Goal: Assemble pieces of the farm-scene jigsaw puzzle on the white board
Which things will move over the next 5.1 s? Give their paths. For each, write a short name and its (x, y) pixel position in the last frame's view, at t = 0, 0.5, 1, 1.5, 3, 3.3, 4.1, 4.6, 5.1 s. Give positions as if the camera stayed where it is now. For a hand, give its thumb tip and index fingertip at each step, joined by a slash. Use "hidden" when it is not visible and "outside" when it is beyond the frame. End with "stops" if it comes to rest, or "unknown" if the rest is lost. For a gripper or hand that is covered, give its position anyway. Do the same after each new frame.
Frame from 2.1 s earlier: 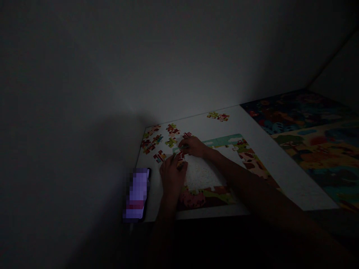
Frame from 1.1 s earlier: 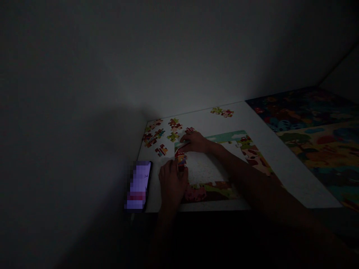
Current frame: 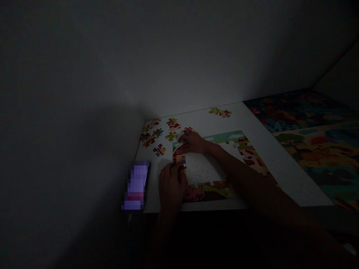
red barn puzzle piece with yellow-green edge: (188, 130) (188, 130) (188, 130) (188, 130) (194, 127) (195, 119) (199, 143) (191, 140) (190, 149)
left hand: (181, 171)/(181, 165) (182, 170)/(180, 161) (182, 170)/(182, 159) (181, 171)/(181, 161) (179, 168)/(181, 160) (179, 168)/(181, 160) (187, 148)/(187, 142) (184, 138)/(184, 143) (177, 148)/(182, 144)
right hand: (179, 154)/(179, 142) (180, 154)/(178, 141) (180, 146)/(179, 142) (187, 130)/(187, 131) (190, 127)/(193, 120) (193, 114)/(195, 111) (201, 141)/(197, 132) (196, 141)/(196, 136) (195, 148)/(191, 146)

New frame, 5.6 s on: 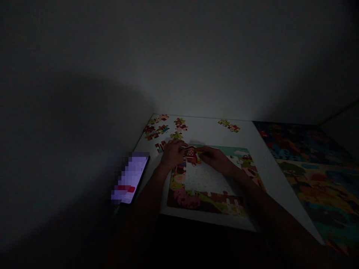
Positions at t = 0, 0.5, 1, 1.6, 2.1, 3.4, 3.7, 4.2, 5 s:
left hand: (182, 149)/(188, 147) (184, 149)/(188, 148) (183, 149)/(188, 148) (180, 149)/(188, 147) (177, 163)/(183, 158) (180, 168)/(185, 161) stops
right hand: (199, 156)/(193, 152) (194, 164)/(191, 152) (195, 166)/(191, 150) (196, 163)/(193, 152) (199, 160)/(194, 149) (196, 162)/(192, 147) stops

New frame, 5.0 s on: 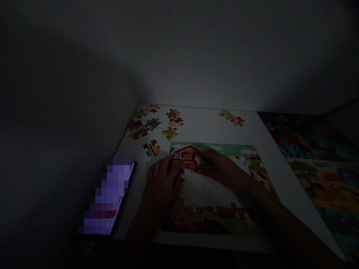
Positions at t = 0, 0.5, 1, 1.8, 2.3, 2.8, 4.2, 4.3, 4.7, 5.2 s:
red barn puzzle piece with yellow-green edge: (191, 159) (191, 160) (192, 159) (200, 152) (211, 131) (207, 127) stops
right hand: (195, 168)/(190, 149) (195, 168)/(190, 150) (195, 167)/(190, 148) (204, 155)/(209, 150) (214, 130)/(217, 130) (213, 127)/(211, 127) (154, 159)/(152, 144) (155, 159)/(153, 142) (156, 158)/(155, 143) (157, 146)/(162, 138)

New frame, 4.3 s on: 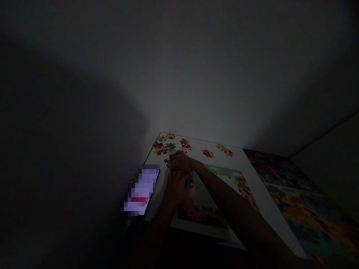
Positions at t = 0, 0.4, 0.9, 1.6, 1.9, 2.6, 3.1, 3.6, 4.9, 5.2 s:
orange and blue puzzle piece with white stripe: (168, 162) (169, 163) (173, 159) (206, 161) (210, 163) (209, 163) (209, 163) (207, 164) (198, 173) (198, 173)
right hand: (171, 171)/(170, 159) (171, 170)/(171, 160) (174, 161)/(179, 156) (207, 164)/(205, 154) (212, 166)/(212, 160) (213, 166)/(213, 163) (213, 166)/(212, 163) (210, 169)/(208, 165) (200, 180)/(195, 168) (200, 179)/(195, 169)

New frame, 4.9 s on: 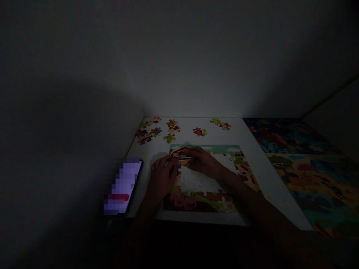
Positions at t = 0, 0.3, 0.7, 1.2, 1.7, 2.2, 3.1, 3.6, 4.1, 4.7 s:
right hand: (188, 166)/(180, 154) (188, 164)/(180, 154) (188, 164)/(182, 156) (189, 165)/(182, 157) (190, 165)/(189, 154) (190, 164)/(188, 153) (189, 163)/(186, 153) (189, 164)/(186, 152) (188, 163)/(184, 152) (186, 160)/(181, 152)

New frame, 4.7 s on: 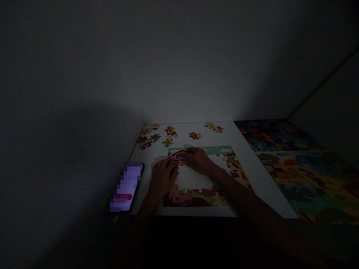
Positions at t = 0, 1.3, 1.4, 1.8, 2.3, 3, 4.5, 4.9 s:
red barn puzzle piece with yellow-green edge: (195, 136) (195, 136) (195, 136) (196, 137) (198, 134) (200, 128) (199, 140) (198, 146)
left hand: (175, 169)/(178, 162) (173, 169)/(177, 164) (173, 168)/(177, 164) (173, 167)/(176, 162) (185, 155)/(186, 150) (185, 153)/(188, 148) stops
right hand: (183, 161)/(178, 154) (195, 139)/(198, 133) (195, 139)/(198, 133) (197, 140)/(199, 135) (198, 137)/(202, 133) (203, 130)/(208, 127) (205, 140)/(207, 137) (204, 145)/(205, 142)

